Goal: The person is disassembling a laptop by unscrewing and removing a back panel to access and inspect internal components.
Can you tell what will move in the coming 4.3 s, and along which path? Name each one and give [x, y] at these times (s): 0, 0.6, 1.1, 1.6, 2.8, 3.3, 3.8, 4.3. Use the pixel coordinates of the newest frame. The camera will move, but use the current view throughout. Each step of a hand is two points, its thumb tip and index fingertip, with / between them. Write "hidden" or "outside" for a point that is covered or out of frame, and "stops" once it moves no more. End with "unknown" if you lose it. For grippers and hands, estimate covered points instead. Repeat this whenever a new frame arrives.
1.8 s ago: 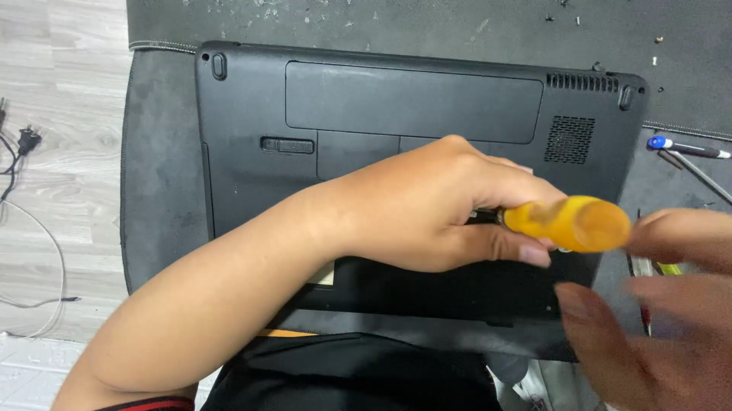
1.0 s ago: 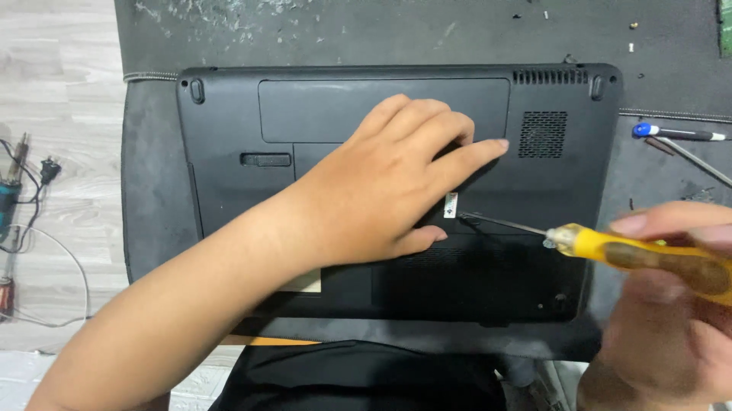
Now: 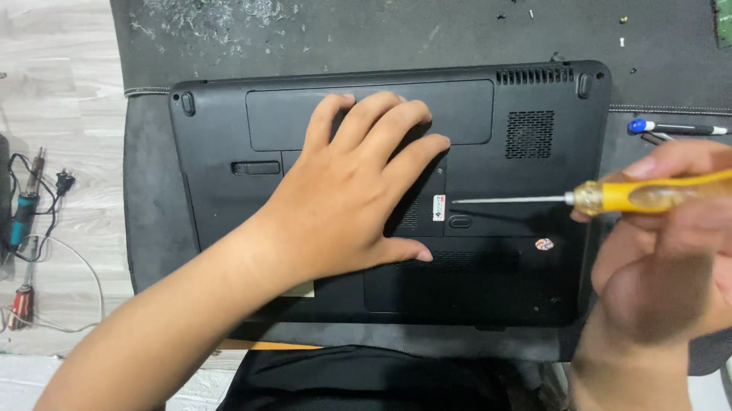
yellow-handled screwdriver: [612, 198] [639, 164] [625, 215] [571, 238] [469, 258] [451, 261] [434, 213] [456, 228]
left hand: [425, 267]/[433, 142] [412, 266]/[445, 179] [448, 225]/[453, 166] [439, 223]/[447, 157] [454, 249]/[451, 285] [424, 246]/[484, 284] [464, 251]/[446, 223] [477, 237]/[428, 211]
right hand: [714, 208]/[680, 167] outside/[719, 98] [685, 230]/outside [576, 274]/[681, 240] [470, 267]/[454, 285] [439, 280]/[434, 289] [477, 289]/[449, 287] [461, 276]/[475, 332]

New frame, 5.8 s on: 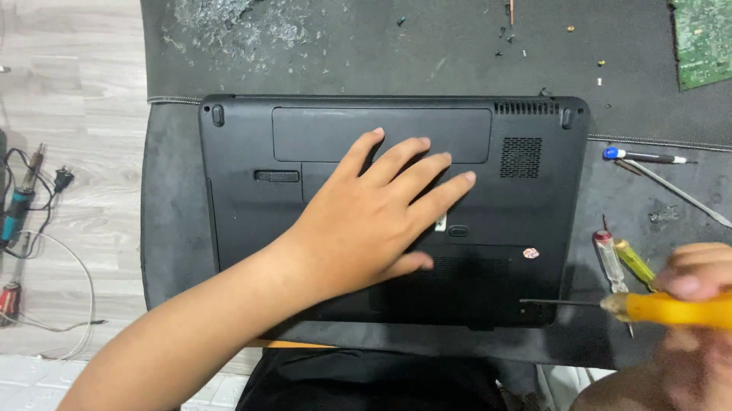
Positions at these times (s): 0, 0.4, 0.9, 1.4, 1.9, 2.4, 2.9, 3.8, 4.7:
yellow-handled screwdriver: [640, 307] [630, 310] [641, 282] [562, 224] [544, 193] [544, 194] [546, 193] [546, 194] [537, 233]
small black laptop access cover: [417, 208] [431, 214] [360, 216] [324, 186] [328, 177] [329, 192] [332, 191] [311, 194] [292, 178]
left hand: [422, 270]/[468, 178] [445, 255]/[476, 190] [366, 260]/[393, 175] [270, 151]/[360, 144] [301, 158]/[338, 151] [300, 157]/[340, 164] [316, 172]/[328, 191] [292, 163]/[313, 167] [261, 153]/[274, 150]
right hand: [723, 330]/[679, 293] [706, 325]/[720, 283] [701, 282]/[708, 237] [561, 207]/[555, 174] [537, 170]/[528, 146] [534, 179]/[531, 153] [535, 180]/[535, 153] [533, 184]/[537, 158] [539, 199]/[547, 171]

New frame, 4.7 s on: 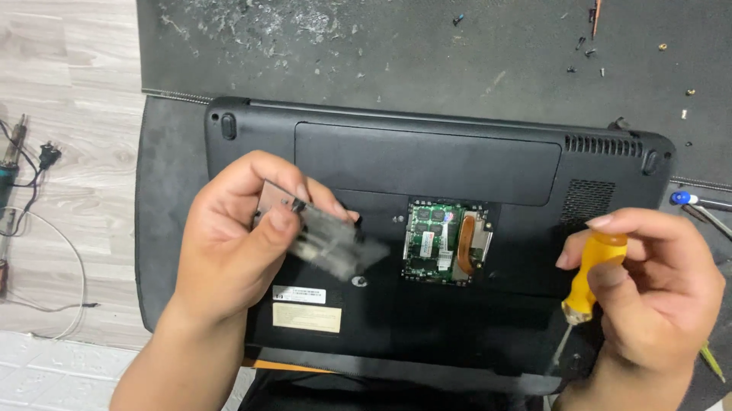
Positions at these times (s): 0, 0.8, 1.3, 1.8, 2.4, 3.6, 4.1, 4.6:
yellow-handled screwdriver: [584, 291] [576, 260] [569, 257] [622, 267] [718, 285] outside stops
small black laptop access cover: [320, 234] [329, 237] [319, 227] [335, 247] [330, 244] [336, 255] [356, 257] [356, 257]
clear tester screwdriver with red cap: [661, 322] [661, 322] [661, 322] [661, 322] [661, 322] outside hidden outside
left hand: [289, 215]/[300, 198] [319, 212]/[326, 212] [291, 202]/[305, 198] [332, 203]/[334, 215] [338, 210]/[337, 188] [345, 218]/[350, 215] [399, 303]/[413, 181] [393, 290]/[410, 185]
right hand: [600, 264]/[606, 225] [640, 242]/[684, 228] [621, 245]/[666, 248] [696, 241]/[682, 226] outside outside [653, 263]/outside outside

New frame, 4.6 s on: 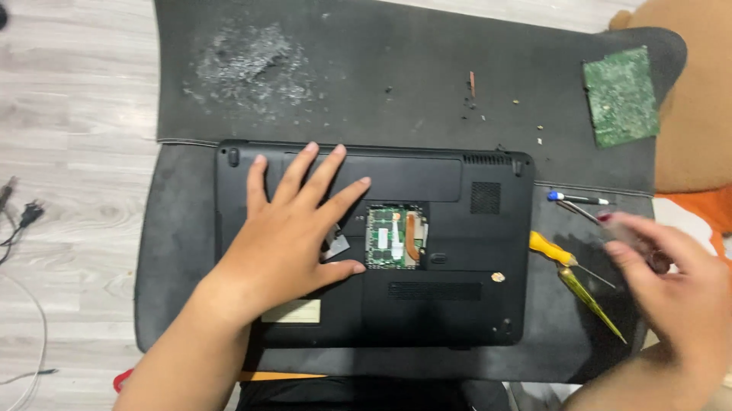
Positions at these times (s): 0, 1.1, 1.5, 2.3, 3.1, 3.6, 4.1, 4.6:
small black laptop access cover: [329, 240] [329, 240] [311, 234] [333, 240] [320, 224] [316, 246] stops
clear tester screwdriver with red cap: [635, 240] [565, 238] stops
black precision screwdriver with blue cap: [580, 199] [591, 189] [587, 242] [601, 238] [482, 218] [425, 203] [419, 206] [403, 212]
left hand: [361, 269]/[366, 181] [363, 267]/[368, 179] [323, 286]/[310, 187] [342, 269]/[343, 204] [326, 270]/[337, 185] [346, 280]/[356, 182] stops
right hand: [611, 246]/[615, 219] [580, 193]/[577, 188] [573, 247]/[592, 239] [604, 236]/[604, 223] [470, 220]/[504, 182] [418, 202]/[427, 189] [415, 201]/[429, 195] [396, 203]/[389, 197]

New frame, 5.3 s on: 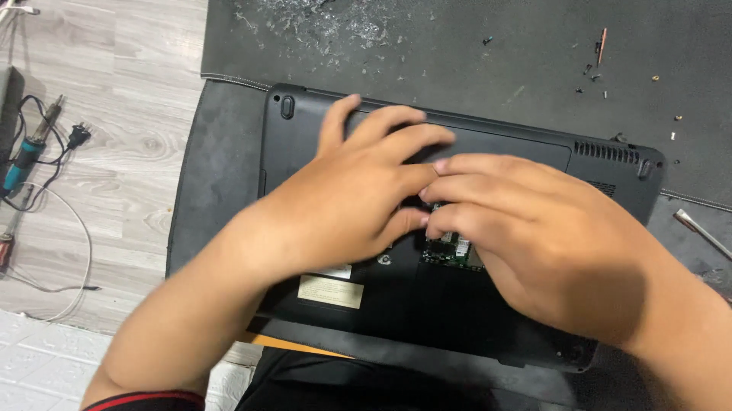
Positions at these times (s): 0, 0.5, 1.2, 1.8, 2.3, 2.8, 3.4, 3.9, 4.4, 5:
black precision screwdriver with blue cap: hidden hidden hidden hidden hidden hidden hidden hidden [487, 188] [515, 200]
left hand: [424, 220]/[445, 180] [471, 202]/[461, 204] [441, 189]/[458, 197] [457, 204]/[454, 202] [420, 177]/[435, 204] [456, 193]/[449, 189] [474, 202]/[440, 185] [446, 183]/[450, 201] [463, 168]/[492, 160] [427, 111]/[446, 112]
right hand: [470, 221]/[436, 225] [462, 190]/[468, 178] [477, 200]/[460, 204] [484, 186]/[488, 221] [490, 219]/[447, 197] [465, 209]/[468, 200] [451, 224]/[459, 175] [482, 212]/[449, 203] [489, 177]/[502, 173] [535, 200]/[552, 201]

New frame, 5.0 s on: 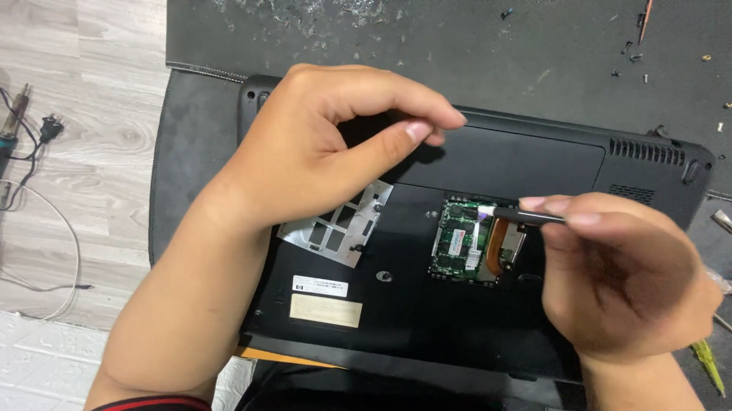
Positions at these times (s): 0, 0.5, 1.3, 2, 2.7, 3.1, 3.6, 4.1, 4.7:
black precision screwdriver with blue cap: [532, 217] [501, 222] [467, 218] hidden hidden hidden hidden hidden hidden
left hand: [429, 123]/[453, 124] [421, 126]/[446, 127] [422, 131]/[446, 132] [423, 130]/[451, 130] [423, 138]/[455, 143] [445, 212]/[418, 227] [469, 225]/[451, 204] [466, 207]/[468, 210] [457, 194]/[506, 218]
right hand: [557, 219]/[577, 221] [532, 230]/[525, 238] [506, 237]/[481, 219] [548, 251]/[513, 268] [487, 203]/[476, 233] [490, 190]/[510, 249] [469, 222]/[479, 240] [510, 235]/[447, 224] [491, 235]/[464, 239]

